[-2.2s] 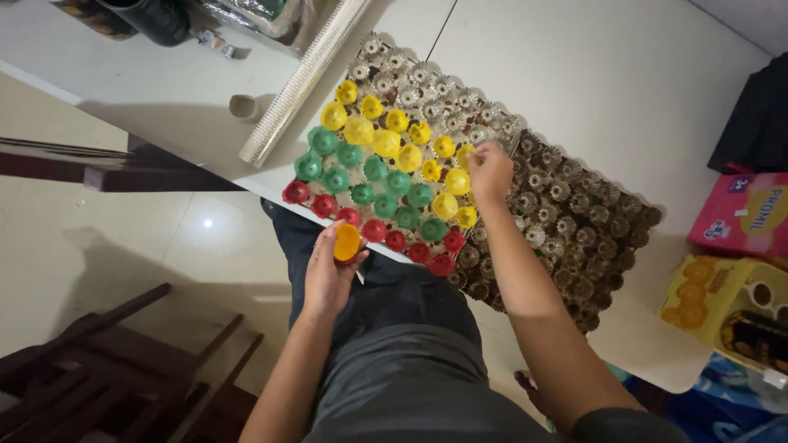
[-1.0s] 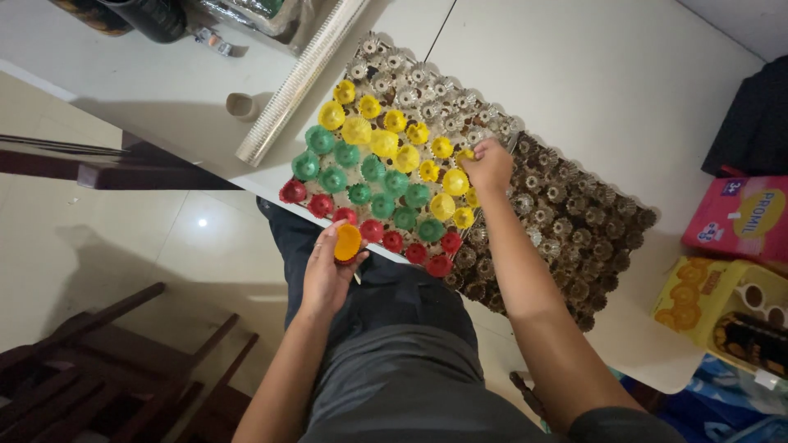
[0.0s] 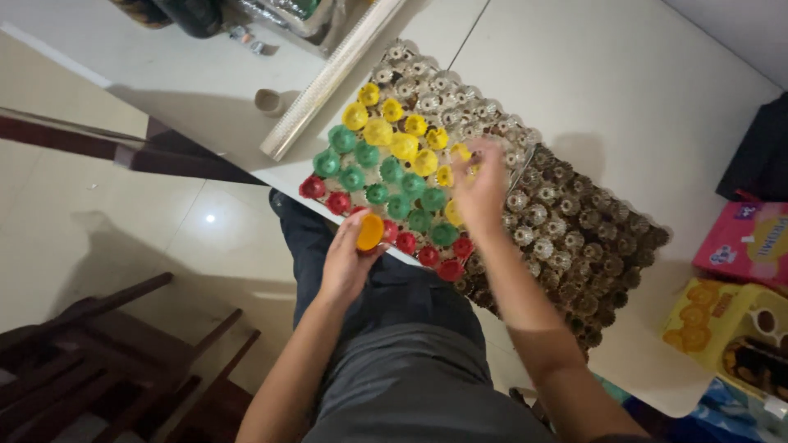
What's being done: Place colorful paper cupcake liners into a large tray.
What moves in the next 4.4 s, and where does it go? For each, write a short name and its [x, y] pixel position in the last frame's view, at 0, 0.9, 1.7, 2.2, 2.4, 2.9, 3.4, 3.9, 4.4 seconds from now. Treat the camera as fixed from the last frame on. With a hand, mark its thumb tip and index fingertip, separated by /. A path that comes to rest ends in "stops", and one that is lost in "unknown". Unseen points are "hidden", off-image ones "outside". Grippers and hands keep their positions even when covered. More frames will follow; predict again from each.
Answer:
yellow cupcake liner: hidden [479, 173] [509, 178] [511, 176] [509, 177] stops
stack of orange-yellow cupcake liners: [369, 231] [386, 244] [394, 236] [396, 235] [396, 235] [398, 236] [409, 240] [498, 283] [499, 287]
stack of red cupcake liners: hidden hidden hidden hidden hidden hidden [388, 253] [388, 259] [411, 263]
left hand: [354, 223]/[368, 213] [373, 229]/[385, 222] [377, 224]/[391, 216] [377, 224]/[390, 217] [377, 223]/[391, 217] [376, 222]/[396, 218] [380, 233]/[390, 225] [394, 257]/[391, 237] [418, 262]/[425, 251]
right hand: [455, 159]/[466, 147] [400, 231]/[404, 224] [508, 174]/[519, 175] [510, 173]/[521, 169] [508, 176]/[523, 170] [449, 196]/[460, 178] [413, 232]/[414, 227] [501, 278]/[510, 273] [477, 263]/[492, 250]

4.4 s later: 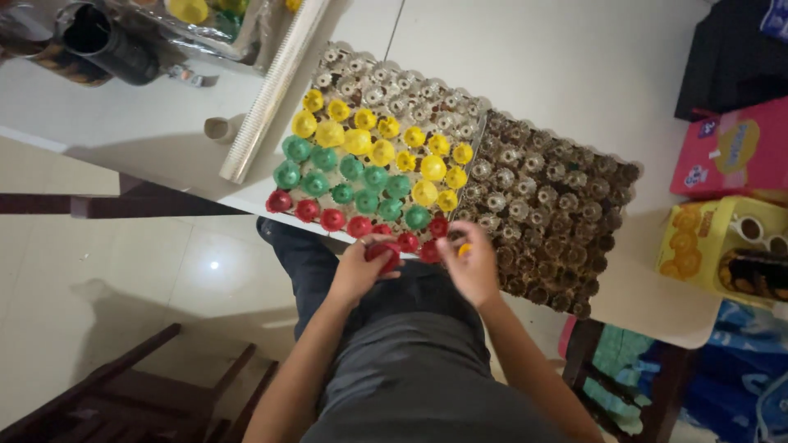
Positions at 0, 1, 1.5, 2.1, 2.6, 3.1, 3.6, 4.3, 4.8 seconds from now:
stack of red cupcake liners: [382, 255] [383, 247] [382, 248] [380, 246] [374, 244] [378, 240] [373, 242] [378, 246] [359, 246]
left hand: [388, 252]/[394, 240] [380, 252]/[386, 231] [373, 252]/[380, 235] [374, 248]/[377, 234] [374, 247]/[367, 237] [371, 241]/[367, 232] [377, 241]/[370, 227] [393, 248]/[387, 224] [361, 248]/[364, 221]
right hand: [443, 240]/[456, 224] [386, 250]/[392, 238] [387, 247]/[391, 234] [393, 240]/[394, 234] [386, 245]/[392, 238] [397, 234]/[400, 234] [391, 237]/[390, 231] [395, 241]/[393, 232] [482, 137]/[488, 135]

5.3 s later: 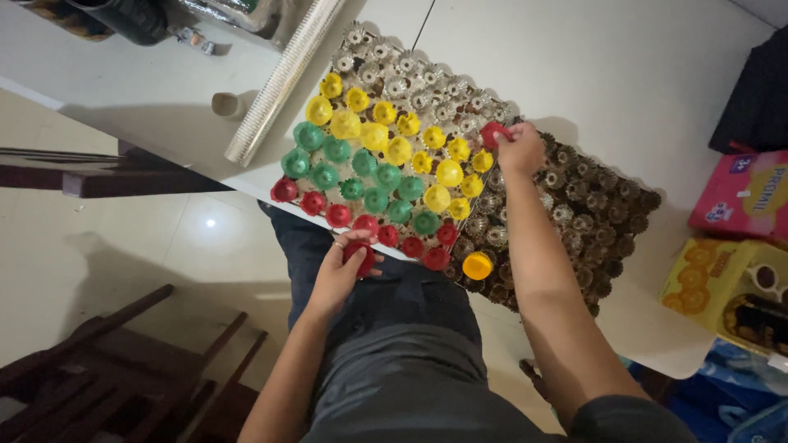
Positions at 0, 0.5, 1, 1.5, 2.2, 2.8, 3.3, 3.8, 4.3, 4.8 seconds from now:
stack of red cupcake liners: [358, 257] [361, 258] [363, 243] [373, 238] [354, 245] [392, 229] [363, 240] [359, 246] stops
red cupcake liner: hidden hidden hidden hidden [466, 132] [401, 217] [468, 126] [471, 130] stops
left hand: [363, 249]/[368, 234] [367, 252]/[372, 236] [374, 237]/[378, 230] [384, 230]/[384, 223] [366, 239]/[364, 231] [391, 224]/[398, 207] [365, 232]/[371, 213] [358, 241]/[364, 224] stops
right hand: [496, 135]/[510, 134] [494, 136]/[502, 131] [426, 186]/[442, 169] [389, 233]/[392, 220] [478, 128]/[473, 124] [410, 211]/[415, 208] [479, 128]/[482, 123] [468, 137]/[481, 116] [468, 136]/[477, 130] [467, 135]/[474, 128]

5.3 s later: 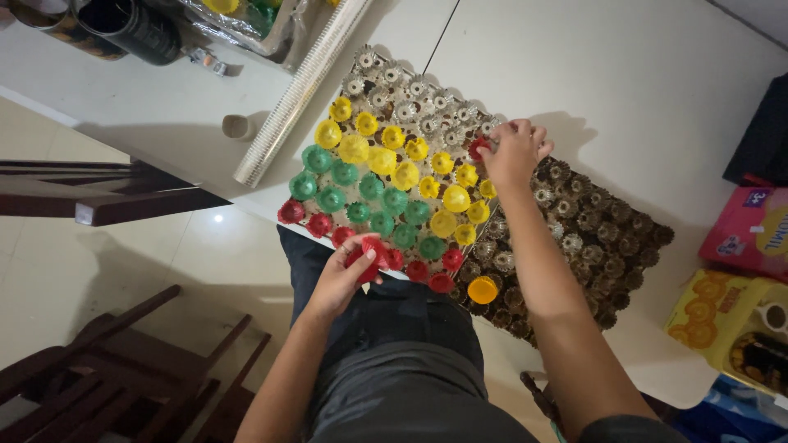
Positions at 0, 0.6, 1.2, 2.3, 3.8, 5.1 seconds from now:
stack of red cupcake liners: [368, 258] [381, 246] [374, 242] [360, 262] [361, 250] [347, 243]
red cupcake liner: hidden hidden [382, 230] [451, 138] stops
left hand: [371, 252]/[377, 237] [379, 239]/[388, 226] [380, 240]/[382, 222] [359, 250]/[366, 236] [374, 237]/[379, 232] [368, 238]/[354, 220]
right hand: [479, 152]/[492, 138] [411, 204]/[421, 187] [386, 234]/[389, 215] [458, 132]/[462, 128] [372, 254]/[386, 234] [368, 221]/[367, 212]

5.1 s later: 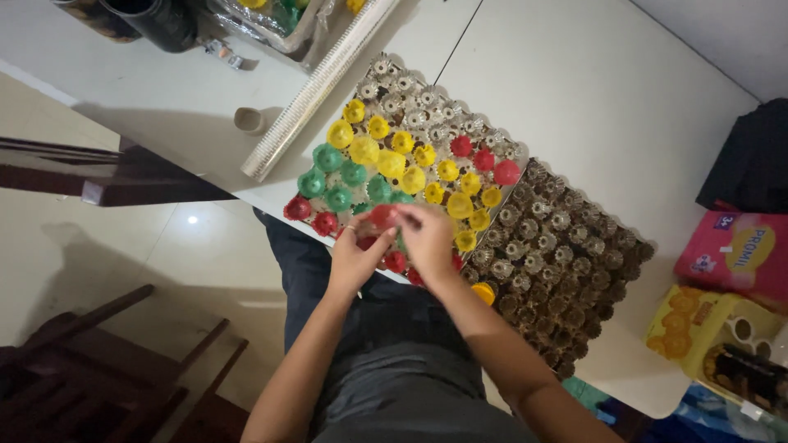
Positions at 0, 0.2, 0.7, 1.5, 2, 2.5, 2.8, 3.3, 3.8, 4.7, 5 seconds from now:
stack of red cupcake liners: [368, 236] [354, 238] [343, 236] [347, 235] [359, 232] [359, 241] [358, 239] [370, 228] [370, 225] [347, 239] [348, 240]
red cupcake liner: [384, 218] [430, 155] [442, 129] [443, 130] [442, 129] [446, 129] [448, 131] [450, 124] [450, 124] [445, 131] [443, 131]
left hand: [391, 232]/[375, 214] [376, 229]/[363, 211] [358, 226]/[352, 218] [362, 225]/[356, 217] [366, 231]/[366, 209] [365, 239]/[366, 219] [365, 236]/[367, 217] [375, 223]/[380, 217] [379, 217]/[380, 215] [351, 230]/[352, 227] [353, 231]/[354, 229]
right hand: [394, 215]/[393, 206] [438, 154]/[438, 148] [446, 128]/[452, 123] [445, 129]/[451, 120] [454, 139]/[454, 126] [450, 143]/[441, 134] [454, 153]/[442, 140] [424, 164]/[420, 138] [431, 155]/[448, 143] [453, 147]/[452, 146] [452, 146]/[446, 140]

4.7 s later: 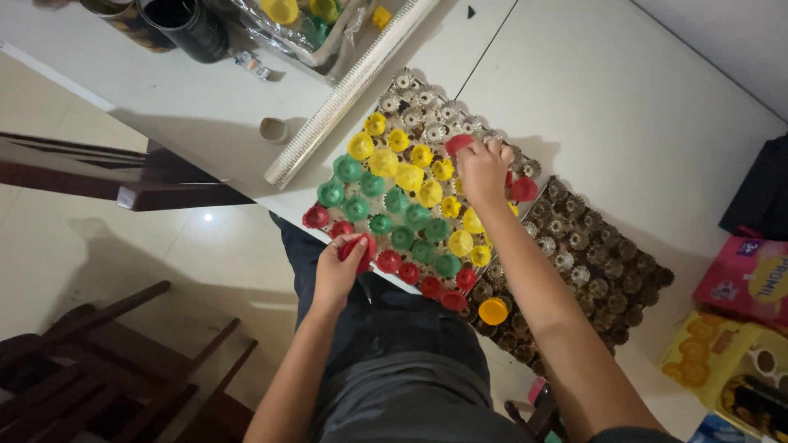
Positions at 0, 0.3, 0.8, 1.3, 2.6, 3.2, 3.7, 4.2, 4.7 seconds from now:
stack of red cupcake liners: [357, 251] [358, 252] [360, 252] [361, 253] [407, 231] [357, 251] [345, 256] [346, 251] [350, 249]
red cupcake liner: hidden hidden hidden hidden [421, 229] [442, 139] [437, 130] stops
left hand: [362, 242]/[363, 239] [363, 243]/[365, 241] [364, 244]/[365, 241] [367, 245]/[369, 242] [418, 224]/[413, 225] [373, 240]/[371, 238] [358, 243]/[357, 242] [358, 239]/[358, 239] [362, 237]/[361, 237]
right hand: [466, 161]/[465, 161] [465, 160]/[460, 154] [460, 167]/[456, 156] [461, 164]/[451, 151] [416, 246]/[426, 231] [452, 132]/[453, 129] [446, 131]/[445, 126] stops

